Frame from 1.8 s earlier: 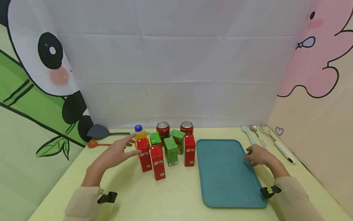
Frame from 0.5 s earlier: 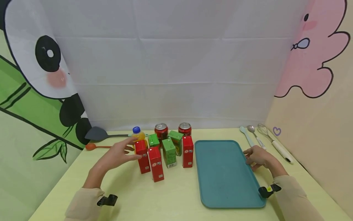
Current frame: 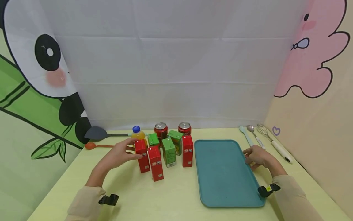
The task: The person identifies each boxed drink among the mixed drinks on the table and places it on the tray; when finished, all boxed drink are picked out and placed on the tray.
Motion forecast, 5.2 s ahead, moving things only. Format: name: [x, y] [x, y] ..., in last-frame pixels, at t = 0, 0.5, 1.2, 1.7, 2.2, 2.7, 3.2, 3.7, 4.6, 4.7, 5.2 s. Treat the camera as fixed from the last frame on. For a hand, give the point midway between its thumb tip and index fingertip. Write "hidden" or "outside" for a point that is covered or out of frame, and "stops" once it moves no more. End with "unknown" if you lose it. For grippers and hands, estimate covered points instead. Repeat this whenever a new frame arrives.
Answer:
red drink carton: [142, 156] [142, 156] [143, 156] [143, 156] [135, 155] [134, 152] [145, 153] [140, 150] [189, 155] [193, 154] [216, 154]
left hand: [137, 147] [136, 149] [139, 151] [139, 152] [131, 149] [130, 146] [141, 147] [135, 144] [185, 149] [190, 148] [213, 147]

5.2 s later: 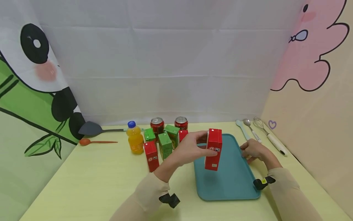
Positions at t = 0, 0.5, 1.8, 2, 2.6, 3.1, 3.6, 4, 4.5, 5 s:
red drink carton: [213, 149] [227, 144] [228, 139] [227, 138] [228, 132] stops
left hand: [210, 142] [224, 138] [223, 133] [223, 131] [223, 125] [223, 125] [223, 125] [222, 126] [222, 126] [220, 124]

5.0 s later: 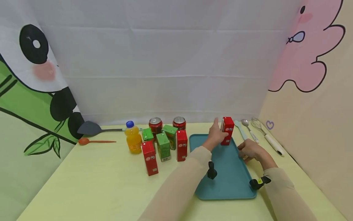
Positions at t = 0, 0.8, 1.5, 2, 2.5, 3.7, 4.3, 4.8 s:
left hand: [218, 125] [220, 123] [188, 134] [153, 131] [142, 136] [145, 152] [146, 155] [147, 156]

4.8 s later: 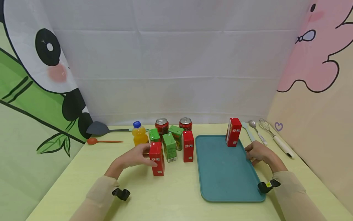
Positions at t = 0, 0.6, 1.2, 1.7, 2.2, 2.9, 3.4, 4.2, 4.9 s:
red drink carton: [157, 159] [161, 166] [166, 161] [171, 155] [195, 146] [225, 149] [227, 145] [224, 140] [222, 133]
left hand: [154, 156] [159, 161] [162, 153] [168, 147] [193, 141] [223, 142] [224, 140] [222, 136] [218, 127]

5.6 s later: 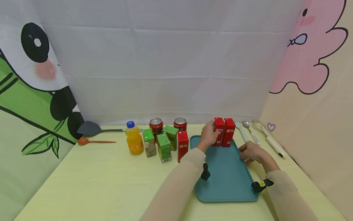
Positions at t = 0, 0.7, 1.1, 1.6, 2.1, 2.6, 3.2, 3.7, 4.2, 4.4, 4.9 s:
left hand: [212, 125] [212, 125] [211, 126] [209, 122] [216, 120] [221, 123] [208, 120] [193, 120] [184, 125] [183, 127] [182, 133]

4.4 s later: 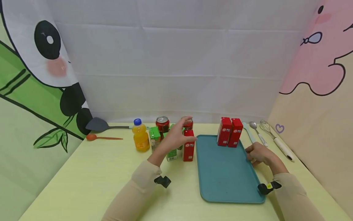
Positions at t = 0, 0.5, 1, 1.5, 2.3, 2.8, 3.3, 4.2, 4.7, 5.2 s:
red drink carton: [189, 146] [189, 146] [191, 148] [191, 146] [200, 145] [201, 146] [204, 146] [206, 141] [210, 137] [212, 134]
left hand: [190, 126] [188, 132] [188, 135] [188, 136] [193, 133] [195, 134] [195, 134] [200, 129] [204, 125] [205, 122]

